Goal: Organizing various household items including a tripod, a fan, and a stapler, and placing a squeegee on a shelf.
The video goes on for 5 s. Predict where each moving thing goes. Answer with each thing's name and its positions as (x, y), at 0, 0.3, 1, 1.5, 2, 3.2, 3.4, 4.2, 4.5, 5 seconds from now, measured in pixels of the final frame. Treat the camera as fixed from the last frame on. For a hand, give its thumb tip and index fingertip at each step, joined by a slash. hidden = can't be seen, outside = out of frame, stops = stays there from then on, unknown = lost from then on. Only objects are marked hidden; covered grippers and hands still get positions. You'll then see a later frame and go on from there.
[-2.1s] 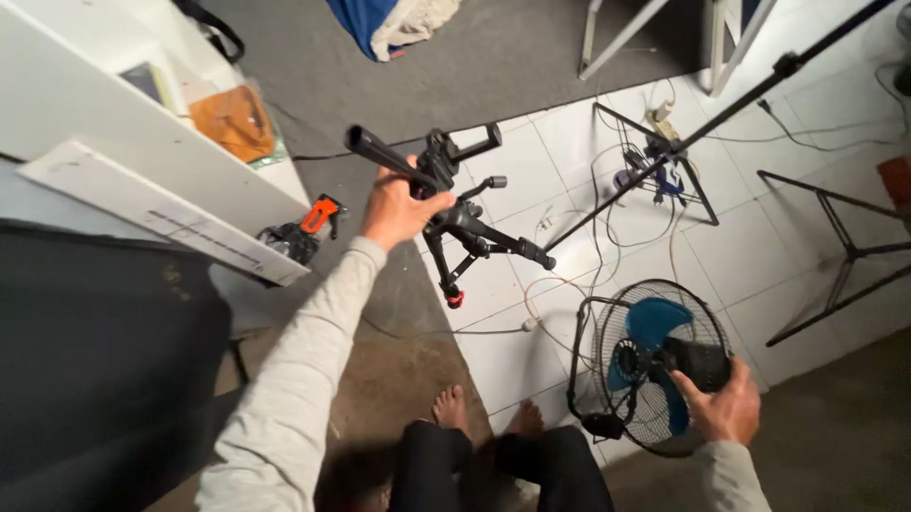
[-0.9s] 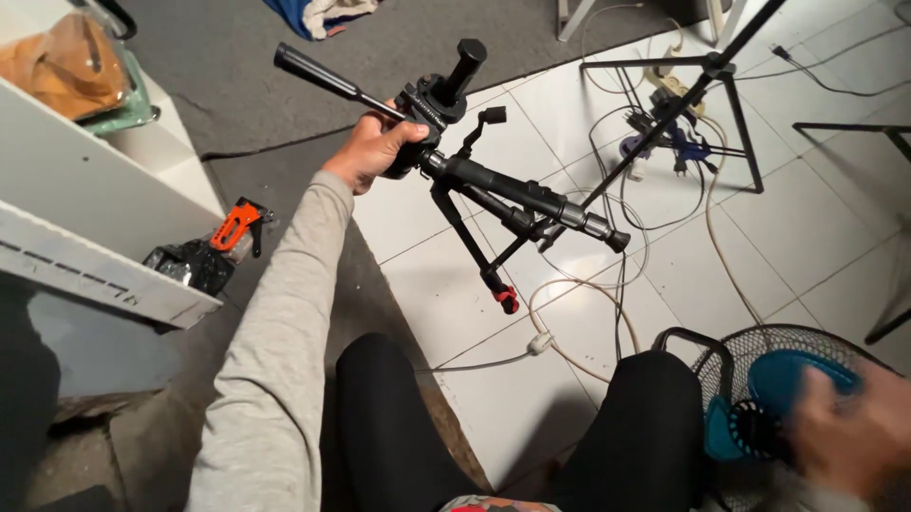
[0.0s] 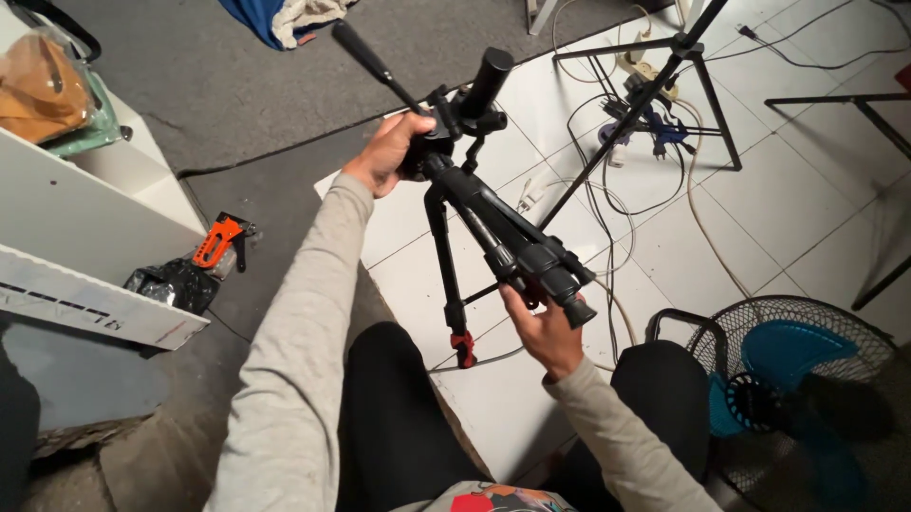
black camera tripod: (463, 192) (472, 199) (491, 218) (485, 221) (503, 230) (549, 246) (554, 256) (526, 284) (517, 328) (556, 437)
left hand: (426, 120)/(432, 125) (448, 122)/(458, 132) (476, 139)/(479, 148) (467, 135)/(466, 147) (514, 151)/(522, 143) (575, 188)/(546, 157) (537, 224)/(540, 159) (531, 44)/(502, 29) (508, 48)/(491, 46) (484, 430)/(458, 380)
right hand: (503, 288)/(515, 267) (496, 280)/(504, 274) (499, 279)/(518, 264) (588, 312)/(605, 273) (527, 372)/(533, 315) (550, 340)/(551, 317) (559, 354)/(558, 334) (542, 409)/(544, 352) (528, 465)/(541, 395) outside

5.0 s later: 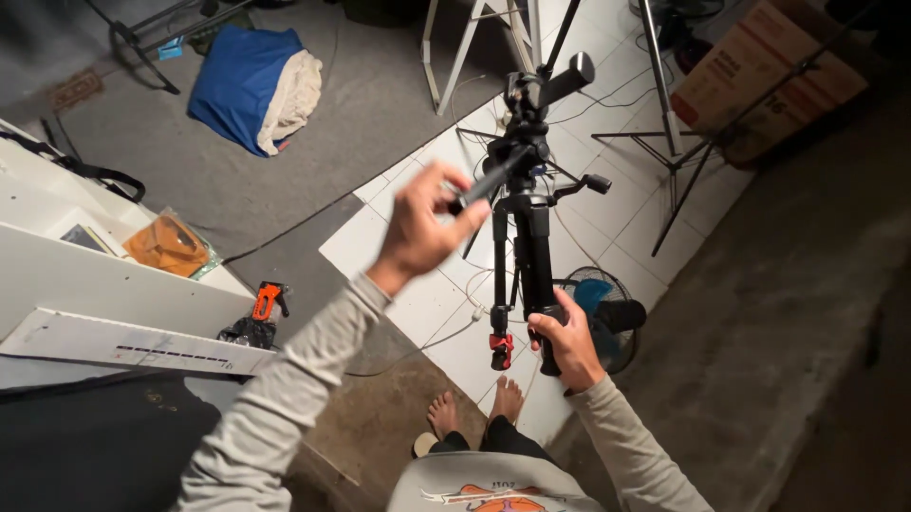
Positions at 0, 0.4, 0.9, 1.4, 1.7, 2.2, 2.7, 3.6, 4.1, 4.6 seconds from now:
black camera tripod: (527, 225) (517, 255) (482, 103) outside outside outside outside outside outside outside
left hand: (484, 207)/(467, 190) (521, 308)/(501, 290) (497, 147)/(481, 111) outside outside outside outside outside outside outside
right hand: (531, 316)/(529, 296) (518, 352)/(522, 326) (480, 208)/(508, 178) outside outside outside outside outside outside outside

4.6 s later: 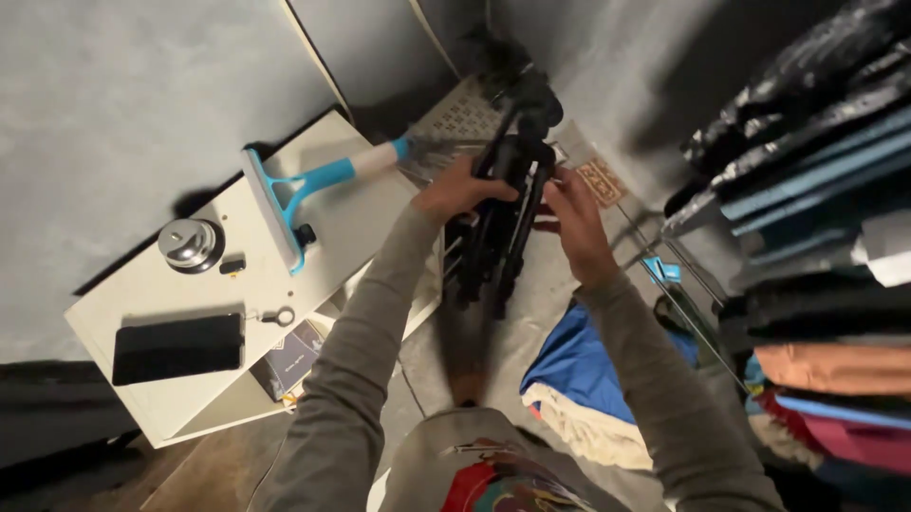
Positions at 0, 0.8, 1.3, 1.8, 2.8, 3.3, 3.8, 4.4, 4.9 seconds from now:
black camera tripod: (505, 185) (495, 54) (490, 24) (485, 22) (189, 481) outside outside (147, 496) (235, 442)
left hand: (508, 195)/(508, 177) (506, 32)/(468, 34) (530, 130)/(498, 108) (494, 304)/(467, 297) (303, 498)/(167, 502) outside outside (177, 496)/(137, 506) (253, 443)/(226, 450)
right hand: (553, 189)/(545, 170) (501, 17)/(473, 47) (488, 25)/(481, 25) (498, 48)/(459, 20) outside/(179, 501) outside outside (219, 492)/(204, 468) (302, 454)/(303, 445)

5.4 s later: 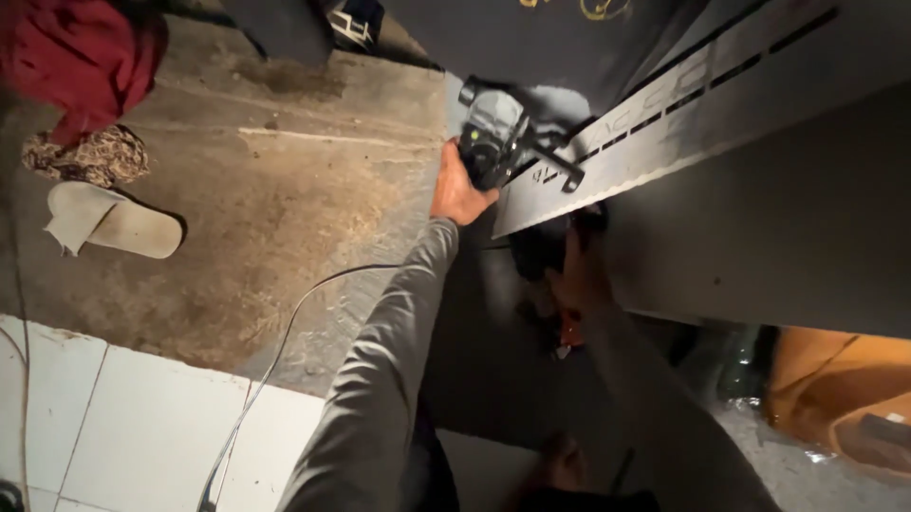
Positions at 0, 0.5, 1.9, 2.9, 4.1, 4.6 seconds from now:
black camera tripod: (491, 149) (495, 164) (486, 194) (439, 186) (476, 288) (476, 288)
long flat white box: (683, 114) (683, 114) (683, 114) (711, 108) outside outside
black plastic parcel with white label: (548, 245) (558, 239) (546, 271) (548, 252) (568, 218) (568, 197)
left hand: (497, 188)/(459, 136) (508, 201)/(459, 152) (488, 204)/(489, 178) (464, 165)/(431, 145) (596, 149)/(610, 77) (734, 79)/(722, 43)
right hand: (546, 273)/(568, 231) (540, 254)/(548, 218) (576, 264)/(581, 258) (555, 202)/(567, 199) (642, 187)/(636, 163) (654, 166)/(647, 134)

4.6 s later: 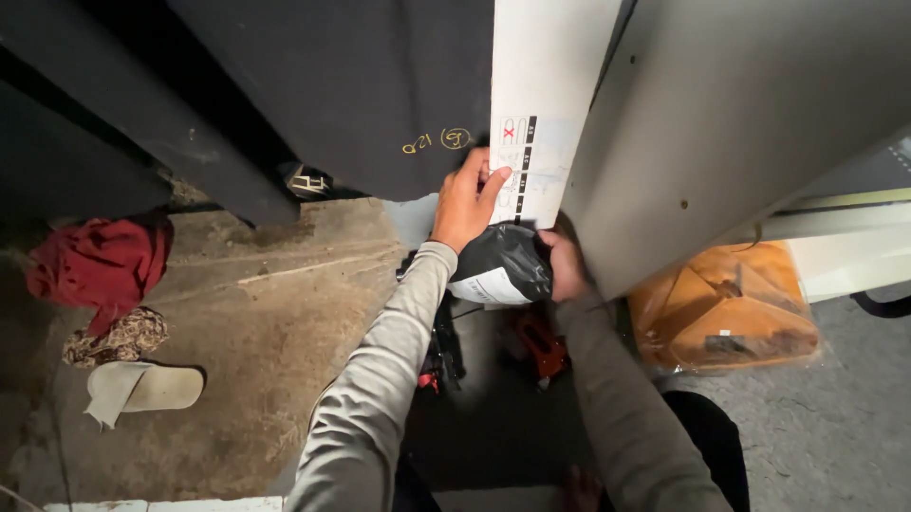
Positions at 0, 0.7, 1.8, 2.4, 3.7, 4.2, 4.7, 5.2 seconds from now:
long flat white box: (544, 100) (540, 142) hidden hidden hidden hidden hidden hidden
black plastic parcel with white label: (501, 266) (504, 296) (348, 284) (353, 258) (315, 260) stops
orange staple gun: (539, 347) (539, 347) (539, 347) (530, 340) (515, 329) (513, 344) (510, 390) hidden
small clear box of staples: hidden hidden hidden (510, 343) (498, 348) (487, 343) (462, 360) (421, 308)
left hand: (506, 170)/(496, 157) (482, 233)/(462, 195) (333, 300)/(340, 299) (364, 266)/(366, 264) (503, 351)/(493, 340) (490, 345)/(486, 337) (464, 343)/(457, 325) (429, 281)/(425, 273)
right hand: (541, 228)/(532, 211) (516, 267)/(512, 268) (499, 389)/(497, 376) (529, 380)/(543, 363) (517, 362)/(521, 343) (512, 388)/(520, 357) (492, 412)/(496, 397) (521, 429)/(479, 458)

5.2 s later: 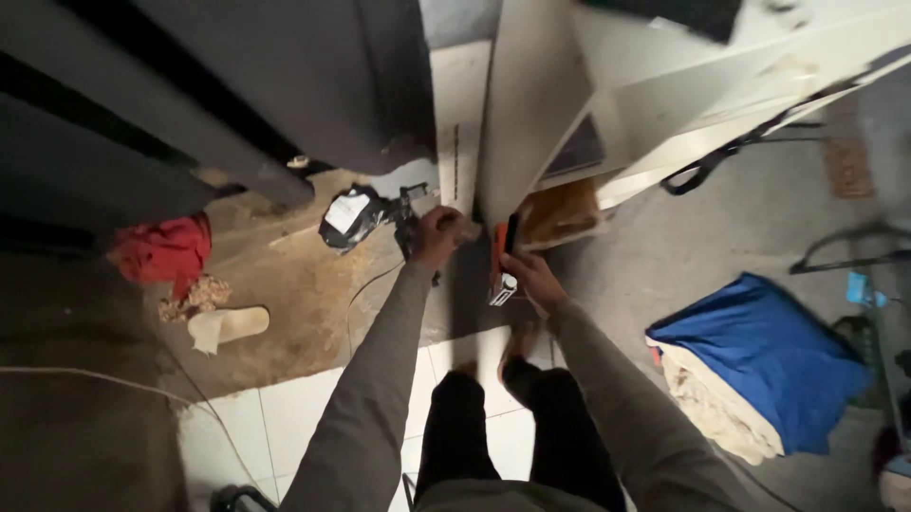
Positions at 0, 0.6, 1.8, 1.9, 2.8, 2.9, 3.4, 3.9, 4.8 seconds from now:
orange staple gun: (501, 259) (635, 250) outside outside outside outside outside outside outside
small clear box of staples: (465, 229) (580, 227) hidden hidden outside outside outside outside outside
left hand: (464, 217)/(461, 214) (584, 206)/(586, 207) outside outside outside outside outside outside outside
right hand: (504, 256)/(495, 268) (696, 261)/(651, 235) outside outside outside outside outside outside outside

